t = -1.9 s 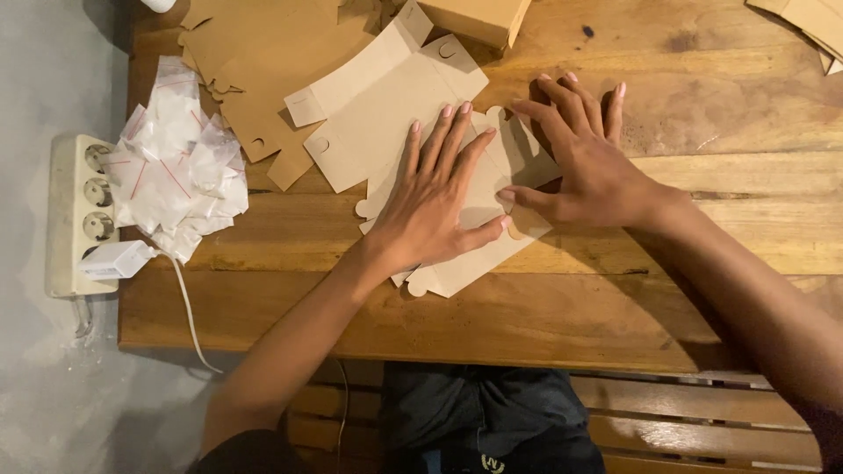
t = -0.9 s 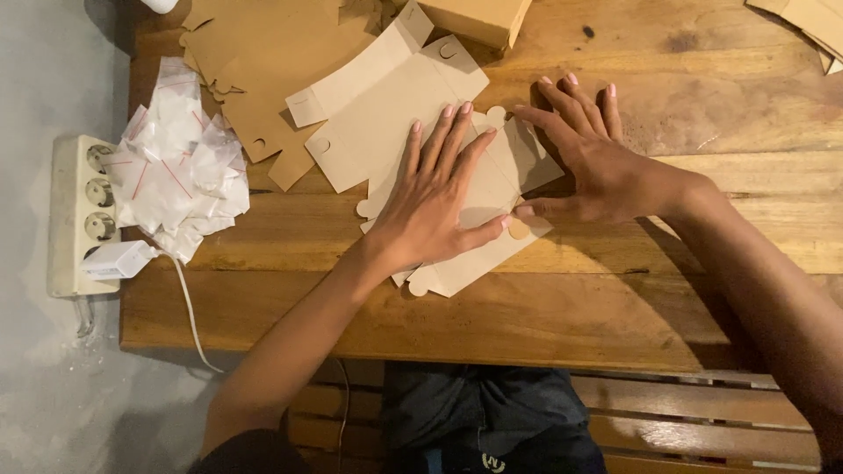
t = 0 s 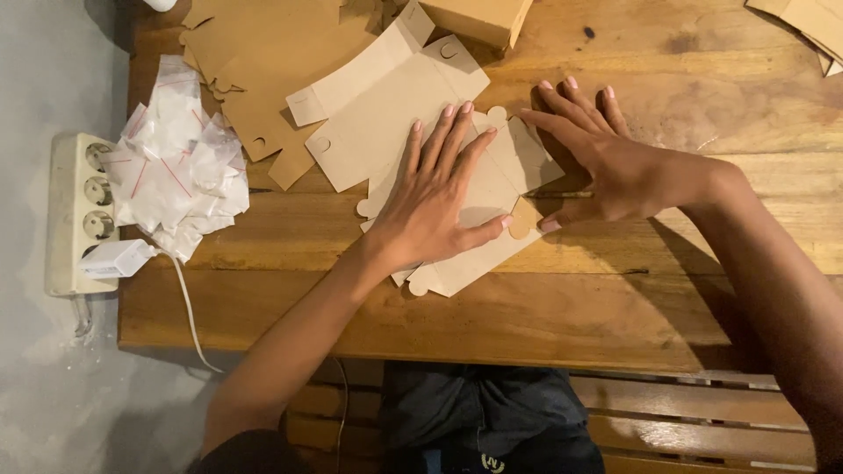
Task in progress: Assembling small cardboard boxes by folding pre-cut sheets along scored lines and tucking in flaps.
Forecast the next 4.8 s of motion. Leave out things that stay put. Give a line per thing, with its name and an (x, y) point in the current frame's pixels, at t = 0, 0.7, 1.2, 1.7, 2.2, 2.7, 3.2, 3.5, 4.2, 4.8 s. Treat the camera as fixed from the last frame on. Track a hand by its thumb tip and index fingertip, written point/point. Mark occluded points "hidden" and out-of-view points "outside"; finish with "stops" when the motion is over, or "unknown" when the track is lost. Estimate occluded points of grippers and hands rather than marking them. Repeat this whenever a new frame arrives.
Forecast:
left hand: (508, 221)/(491, 125) (508, 221)/(492, 126) (507, 221)/(491, 127) (508, 220)/(491, 126) (506, 220)/(492, 127) (507, 220)/(492, 127) (508, 218)/(493, 127) (448, 230)/(475, 147) (446, 260)/(444, 134) (456, 291)/(455, 137)
right hand: (545, 233)/(510, 107) (507, 203)/(512, 106) (540, 232)/(514, 109) (502, 196)/(514, 105) (538, 228)/(511, 108) (525, 218)/(517, 105) (520, 214)/(517, 104) (534, 229)/(512, 104) (463, 244)/(446, 180) (453, 267)/(448, 176)

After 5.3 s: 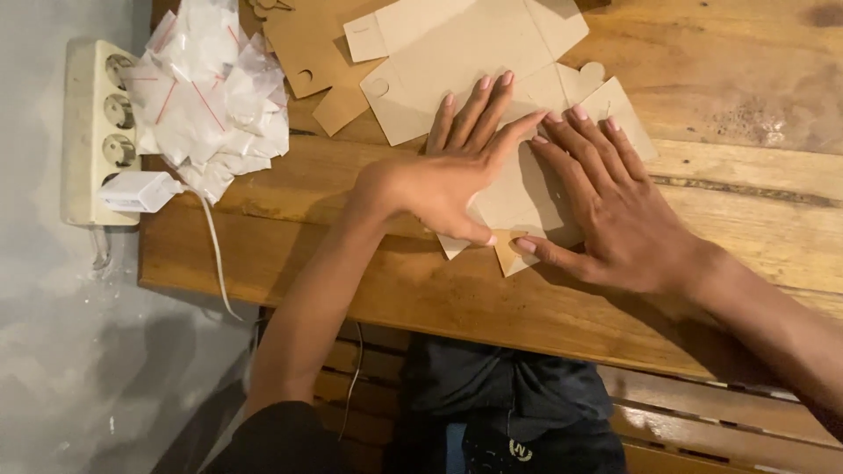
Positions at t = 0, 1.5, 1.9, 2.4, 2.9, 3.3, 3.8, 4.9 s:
left hand: (494, 241)/(541, 112) (491, 248)/(540, 107) (506, 270)/(540, 110) (486, 224)/(536, 106) (491, 238)/(537, 104) (507, 271)/(532, 103) (498, 255)/(533, 100) (492, 234)/(538, 101)

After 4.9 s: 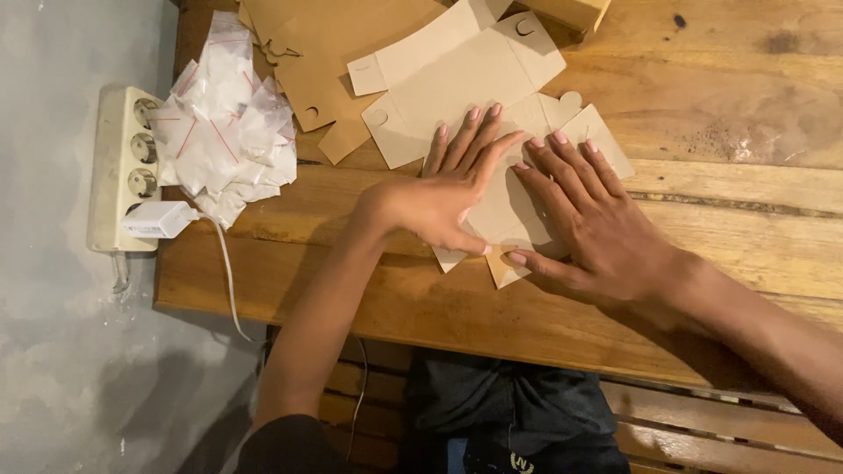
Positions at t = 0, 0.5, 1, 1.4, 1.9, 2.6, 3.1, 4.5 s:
pale die-cut cardboard box blank: (487, 132) (487, 131) (494, 135) (495, 158) (490, 155) (468, 127) (481, 148) (635, 178)
left hand: (486, 250)/(522, 128) (500, 280)/(521, 131) (495, 270)/(532, 140) (495, 289)/(516, 288) (494, 281)/(480, 278) (468, 236)/(434, 262) (451, 245)/(467, 271) (548, 247)/(553, 221)
right hand: (511, 264)/(512, 164) (512, 261)/(513, 163) (547, 260)/(530, 171) (654, 235)/(606, 235) (637, 203)/(595, 194) (591, 192)/(609, 185) (598, 220)/(608, 227) (628, 299)/(661, 316)

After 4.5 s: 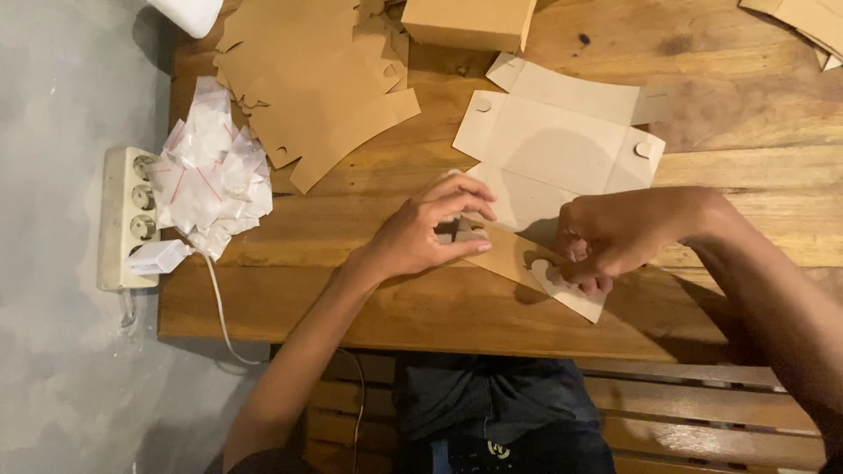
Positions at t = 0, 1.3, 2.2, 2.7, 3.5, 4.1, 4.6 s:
pale die-cut cardboard box blank: (549, 178) (519, 150) (511, 139) stops
left hand: (487, 246)/(488, 223) (502, 64)/(512, 37) (516, 223)/(514, 219) (517, 222)/(512, 227) (513, 221)/(503, 224) (497, 224)/(510, 225) (495, 223)/(505, 226)
right hand: (559, 285)/(589, 298) (542, 233)/(513, 222) (528, 240)/(504, 132) (534, 224)/(505, 129) (519, 250)/(502, 118) (550, 209)/(511, 117) (549, 201)/(509, 129)

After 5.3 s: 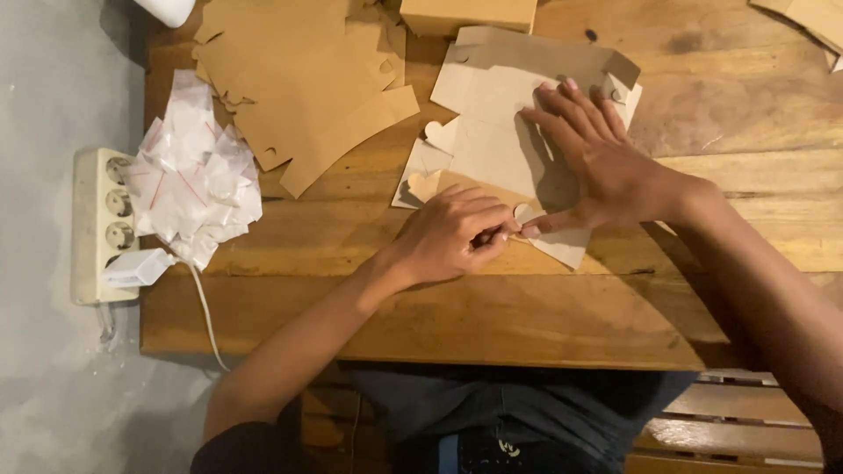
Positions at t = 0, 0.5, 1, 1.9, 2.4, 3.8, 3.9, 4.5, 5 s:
pale die-cut cardboard box blank: (518, 140) (514, 142) (515, 143) (513, 142) (515, 145) (512, 133) (515, 134) (493, 145) (496, 145)
left hand: (500, 228)/(503, 234) (509, 238)/(521, 239) (514, 258)/(523, 239) (510, 237)/(524, 226) (491, 220)/(506, 209) (437, 188)/(434, 178) (437, 186)/(438, 161) (435, 202)/(431, 199) (441, 239)/(440, 177)
right hand: (530, 236)/(520, 110) (553, 214)/(523, 113) (541, 234)/(514, 124) (554, 210)/(516, 133) (529, 240)/(505, 132) (522, 230)/(561, 254) (504, 230)/(539, 251) (488, 237)/(452, 212) (486, 236)/(454, 212)

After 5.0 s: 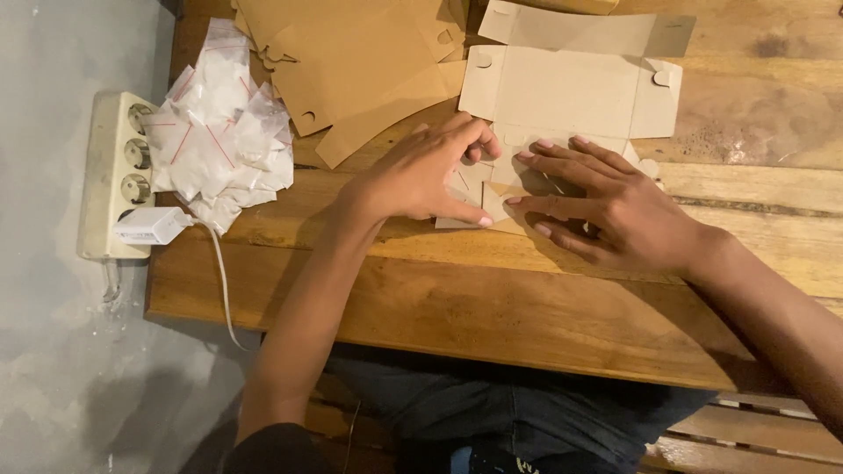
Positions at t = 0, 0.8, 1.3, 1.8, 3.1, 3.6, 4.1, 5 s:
left hand: (485, 229)/(491, 163) (485, 201)/(491, 156) (481, 230)/(493, 154) (484, 205)/(494, 152) (485, 200)/(494, 151) (482, 193)/(492, 150) (526, 237)/(495, 158) (493, 226)/(525, 210)
right hand: (541, 230)/(510, 200) (540, 231)/(510, 195) (540, 235)/(510, 201) (544, 233)/(516, 198) (542, 233)/(513, 199) (541, 232)/(511, 199) (557, 264)/(522, 179) (633, 244)/(606, 245)

